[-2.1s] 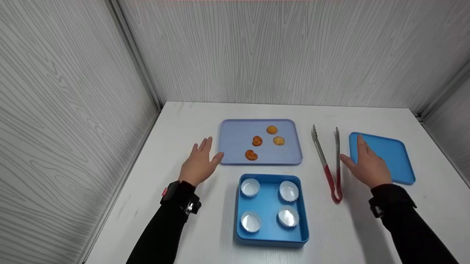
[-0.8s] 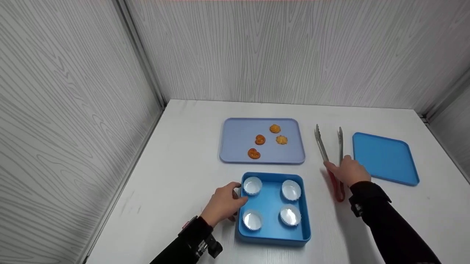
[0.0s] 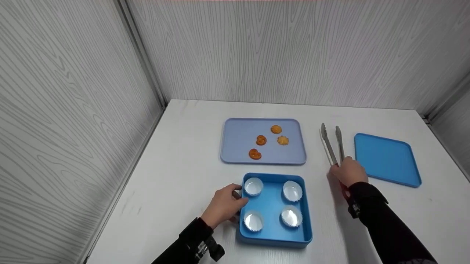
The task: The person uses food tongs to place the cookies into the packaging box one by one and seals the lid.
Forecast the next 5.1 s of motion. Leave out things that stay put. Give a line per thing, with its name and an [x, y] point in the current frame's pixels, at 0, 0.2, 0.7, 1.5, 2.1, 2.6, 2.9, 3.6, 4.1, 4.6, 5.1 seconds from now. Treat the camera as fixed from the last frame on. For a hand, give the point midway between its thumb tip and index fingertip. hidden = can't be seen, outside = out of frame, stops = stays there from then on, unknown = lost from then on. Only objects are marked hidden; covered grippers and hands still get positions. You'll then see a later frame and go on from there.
metal tongs with red handle: [338, 160] [342, 158] [326, 148] [309, 154] [310, 153] [319, 157] [328, 166] [343, 193] [338, 196] stops
flower-shaped yellow cookie: [283, 140] [283, 140] [283, 140] [283, 140] [284, 140] [286, 139] [291, 147] [298, 181] [296, 185] [295, 186] [289, 190]
right hand: [334, 165] [338, 160] [327, 155] [315, 162] [315, 162] [324, 164] [337, 172] [356, 198] [351, 204] [349, 203] [348, 202]

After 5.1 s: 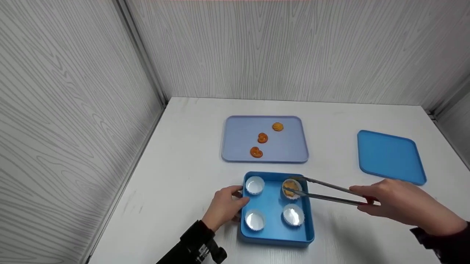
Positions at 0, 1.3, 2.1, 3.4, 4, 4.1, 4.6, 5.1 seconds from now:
metal tongs with red handle: [338, 194] [318, 152] [304, 146] [299, 139] [304, 145] [305, 145] [309, 147] [311, 154]
right hand: [350, 201] [328, 164] [312, 155] [303, 146] [309, 152] [312, 153] [318, 157] [322, 163]

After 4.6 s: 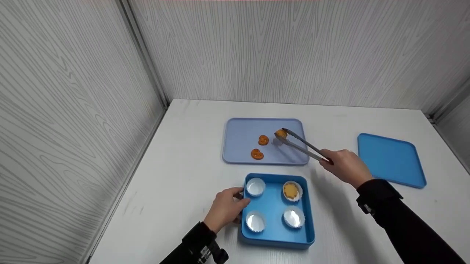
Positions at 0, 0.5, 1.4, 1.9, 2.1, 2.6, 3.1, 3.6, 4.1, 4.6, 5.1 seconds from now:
metal tongs with red handle: [310, 150] [312, 156] [304, 191] [299, 194] [299, 195] [299, 195] [301, 191] [305, 184] [306, 165] [299, 153] [292, 153]
round golden cookie: [281, 133] [277, 137] [259, 179] [256, 185] stops
right hand: [319, 159] [322, 165] [316, 195] [310, 197] [309, 197] [309, 197] [311, 195] [316, 188] [318, 173] [310, 164] [301, 164]

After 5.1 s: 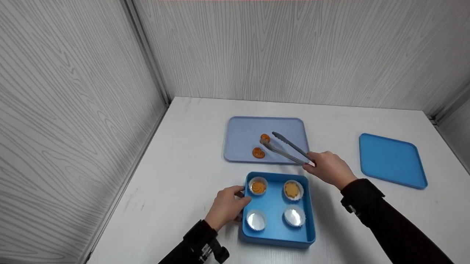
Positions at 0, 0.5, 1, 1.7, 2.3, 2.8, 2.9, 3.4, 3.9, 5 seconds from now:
metal tongs with red handle: [294, 153] [292, 151] [289, 149] [292, 151] [300, 156] [299, 156] [300, 156] [308, 156] [329, 179] [345, 223]
pretzel-shaped brown cookie: [265, 139] [265, 139] [265, 137] [275, 145] [276, 145] [275, 145] [275, 145] [280, 142] [289, 159] [298, 212]
right hand: [303, 163] [299, 158] [295, 158] [298, 159] [308, 166] [310, 166] [309, 165] [317, 164] [342, 186] [362, 230]

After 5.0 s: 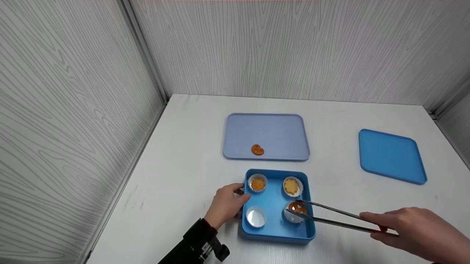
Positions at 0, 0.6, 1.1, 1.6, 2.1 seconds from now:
metal tongs with red handle: [345, 219] [344, 218] [344, 209] [331, 173] [301, 159]
right hand: [362, 226] [359, 226] [359, 217] [343, 181] [313, 170]

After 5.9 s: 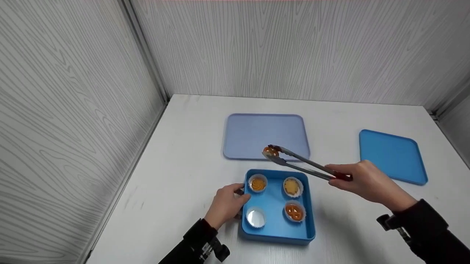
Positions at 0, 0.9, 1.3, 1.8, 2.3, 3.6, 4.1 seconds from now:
metal tongs with red handle: [310, 166] [307, 214] [300, 218] [299, 218] [301, 219] [320, 199] [340, 169]
pretzel-shaped brown cookie: [271, 152] [260, 207] [256, 213] stops
right hand: [323, 173] [324, 217] [317, 221] [315, 221] [316, 222] [333, 202] [355, 179]

